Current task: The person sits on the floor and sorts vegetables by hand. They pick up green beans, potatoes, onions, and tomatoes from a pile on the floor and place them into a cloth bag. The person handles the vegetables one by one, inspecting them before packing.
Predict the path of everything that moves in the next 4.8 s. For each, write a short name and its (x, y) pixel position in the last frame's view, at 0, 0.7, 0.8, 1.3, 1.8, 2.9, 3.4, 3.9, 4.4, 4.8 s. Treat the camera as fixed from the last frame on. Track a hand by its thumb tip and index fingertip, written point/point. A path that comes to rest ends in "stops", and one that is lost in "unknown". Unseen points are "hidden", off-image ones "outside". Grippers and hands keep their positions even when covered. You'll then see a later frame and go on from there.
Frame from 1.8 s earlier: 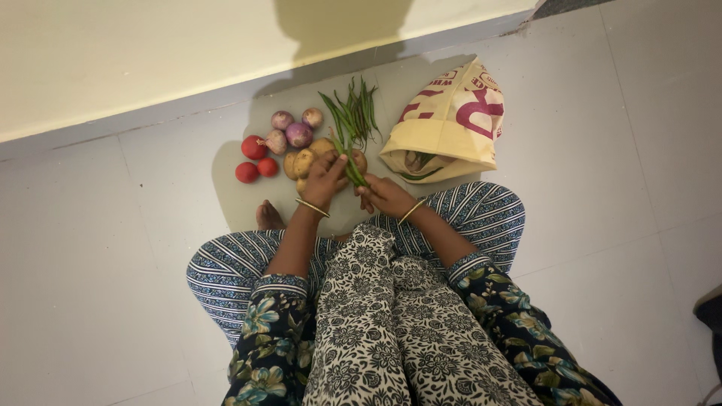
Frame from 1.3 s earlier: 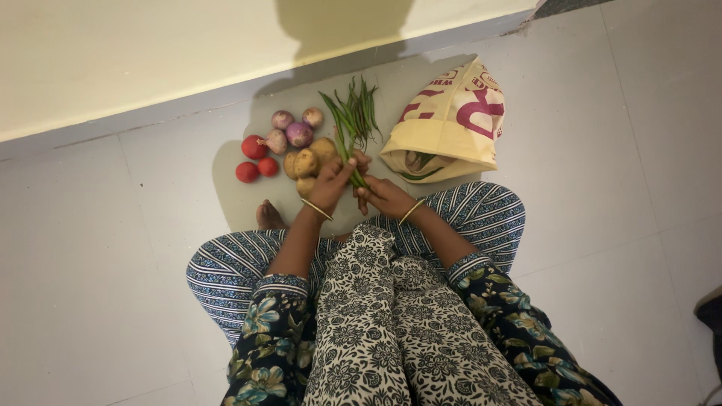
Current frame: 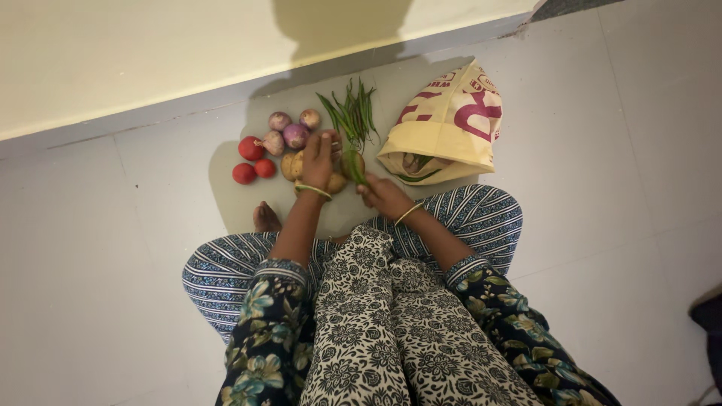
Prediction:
small bunch of green chilies, one red-tipped: (355, 166) (389, 133) (390, 133) (388, 133) (386, 134) (386, 135) (386, 135) (362, 150) (350, 168) (350, 151)
pile of green chilies: (353, 113) (356, 109) (358, 107) (360, 107) (361, 104) (362, 101) (363, 102) (362, 111) stops
left hand: (326, 135)/(334, 134) (356, 144)/(358, 138) (354, 143)/(358, 136) (366, 140)/(361, 128) (365, 137)/(360, 128) (366, 130)/(357, 116) (362, 135)/(361, 116) (365, 176)/(369, 177) (343, 157)/(355, 157) (361, 164)/(376, 164)
right hand: (359, 188)/(363, 190) (383, 160)/(383, 162) (383, 160)/(383, 162) (382, 162)/(382, 162) (379, 164)/(380, 167) (379, 164)/(382, 172) (380, 162)/(381, 170) (365, 180)/(359, 173) (357, 191)/(357, 192) (365, 179)/(363, 185)

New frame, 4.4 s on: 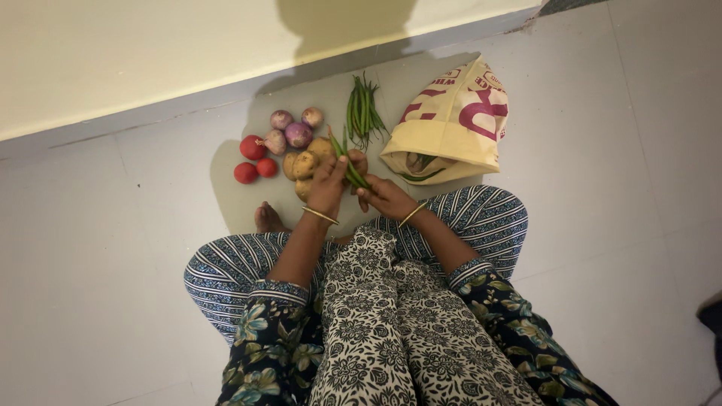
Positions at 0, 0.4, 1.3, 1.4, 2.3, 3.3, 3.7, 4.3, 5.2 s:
small bunch of green chilies, one red-tipped: (350, 168) (350, 151) (347, 166) (355, 160) (344, 165) (341, 172) (357, 152) (345, 174) (345, 175)
left hand: (343, 157)/(355, 157) (361, 165)/(376, 164) (329, 150)/(344, 151) (352, 159)/(359, 157) (308, 151)/(318, 147) (331, 139)/(341, 141) (369, 165)/(371, 163) (333, 153)/(344, 159) (336, 160)/(344, 159)
right hand: (357, 191)/(358, 193) (365, 180)/(363, 185) (359, 189)/(361, 196) (363, 180)/(364, 187) (356, 185)/(359, 192) (348, 193)/(345, 191) (361, 184)/(353, 171) (352, 194)/(350, 194) (351, 196)/(350, 195)

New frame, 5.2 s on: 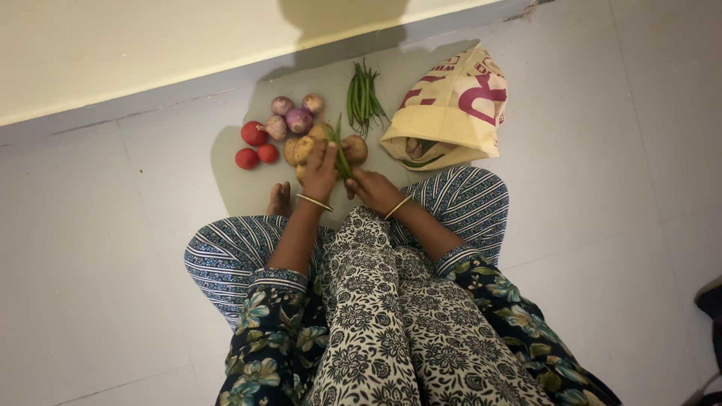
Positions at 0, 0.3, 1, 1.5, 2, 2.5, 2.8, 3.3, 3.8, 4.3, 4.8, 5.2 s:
small bunch of green chilies, one red-tipped: (342, 159) (340, 155) (363, 91) (366, 88) hidden hidden hidden hidden hidden hidden hidden hidden
left hand: (332, 143)/(341, 142) (309, 139)/(320, 134) (332, 140)/(341, 136) (338, 140)/(348, 134) (338, 139)/(348, 134) (337, 141)/(345, 138) (336, 142)/(343, 139) stops
right hand: (347, 181)/(347, 179) (350, 177)/(355, 170) (367, 106)/(374, 101) (368, 107)/(376, 106) (379, 99)/(384, 99) (383, 106)/(384, 95) (406, 170)/(398, 171) (442, 127)/(432, 105) (419, 125)/(420, 107) (409, 120)/(412, 98) (411, 133)/(417, 112) (420, 141)/(437, 120)

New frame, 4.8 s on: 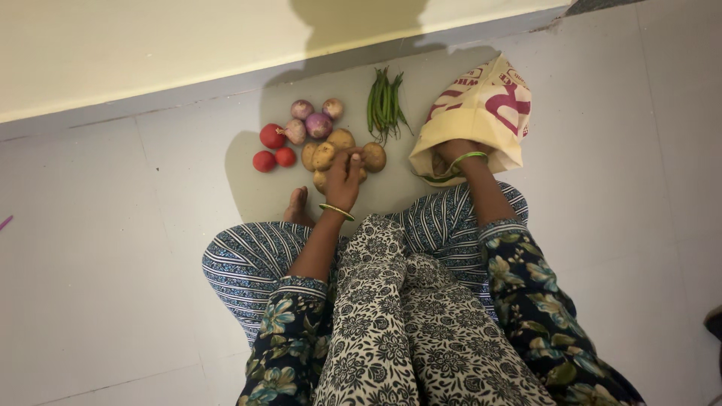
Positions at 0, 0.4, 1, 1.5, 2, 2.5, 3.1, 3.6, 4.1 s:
small bunch of thin green chilies: hidden (452, 145) (446, 149) (421, 155) (384, 164) (373, 163) (367, 164) (372, 163) (371, 158)
left hand: (356, 156)/(361, 152) (356, 157)/(360, 151) (357, 157)/(360, 152) (363, 165)/(364, 160) (380, 178)/(379, 171) (370, 172)/(370, 168) (368, 168)/(370, 172) (348, 156)/(353, 153) (370, 167)/(372, 172)
right hand: (430, 141)/(436, 121) (439, 150)/(456, 130) (439, 155)/(467, 131) (412, 170)/(413, 157) (384, 186)/(377, 179) (377, 182)/(370, 188) stops

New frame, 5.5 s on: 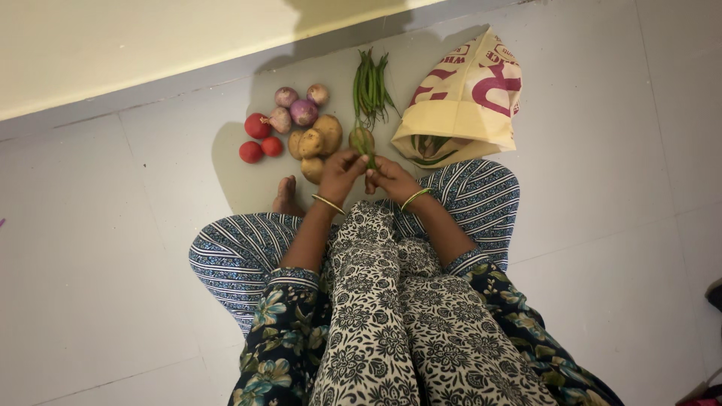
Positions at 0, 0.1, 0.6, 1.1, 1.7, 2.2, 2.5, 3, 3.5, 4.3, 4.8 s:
small bunch of thin green chilies: (364, 148) (365, 147) (359, 159) (361, 155) (366, 147) (360, 157) (357, 157) (364, 153) (364, 145) (365, 144) (348, 162)
left hand: (367, 158)/(372, 159) (366, 159)/(373, 155) (331, 137)/(340, 135) (349, 147)/(353, 147) (367, 157)/(367, 155) (344, 143)/(347, 140) (334, 134)/(340, 130) (358, 151)/(361, 151) (368, 160)/(369, 163) (372, 161)/(382, 158) (326, 136)/(338, 134)

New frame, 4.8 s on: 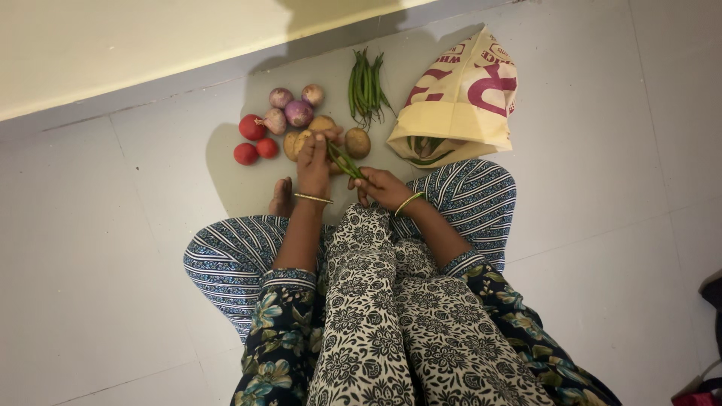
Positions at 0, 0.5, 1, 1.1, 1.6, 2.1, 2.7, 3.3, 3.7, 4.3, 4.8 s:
small bunch of thin green chilies: (344, 162) (355, 155) (357, 154) (360, 146) (344, 163) (358, 150) (361, 142) (348, 139) (351, 139) (344, 147) (361, 137)
left hand: (321, 136)/(334, 134) (354, 149)/(364, 149) (349, 144)/(360, 146) (359, 156)/(371, 155) (325, 138)/(339, 132) (358, 153)/(369, 154) (364, 156)/(378, 150) (352, 149)/(362, 146) (356, 152)/(366, 151) (347, 146)/(354, 145) (362, 157)/(366, 157)
right hand: (356, 181)/(353, 187) (358, 175)/(355, 179) (360, 172)/(357, 176) (362, 170)/(359, 174) (354, 184)/(355, 190) (360, 174)/(357, 179) (362, 167)/(360, 174) (363, 168)/(357, 171) (361, 169)/(357, 174) (357, 175)/(356, 185) (368, 160)/(363, 169)

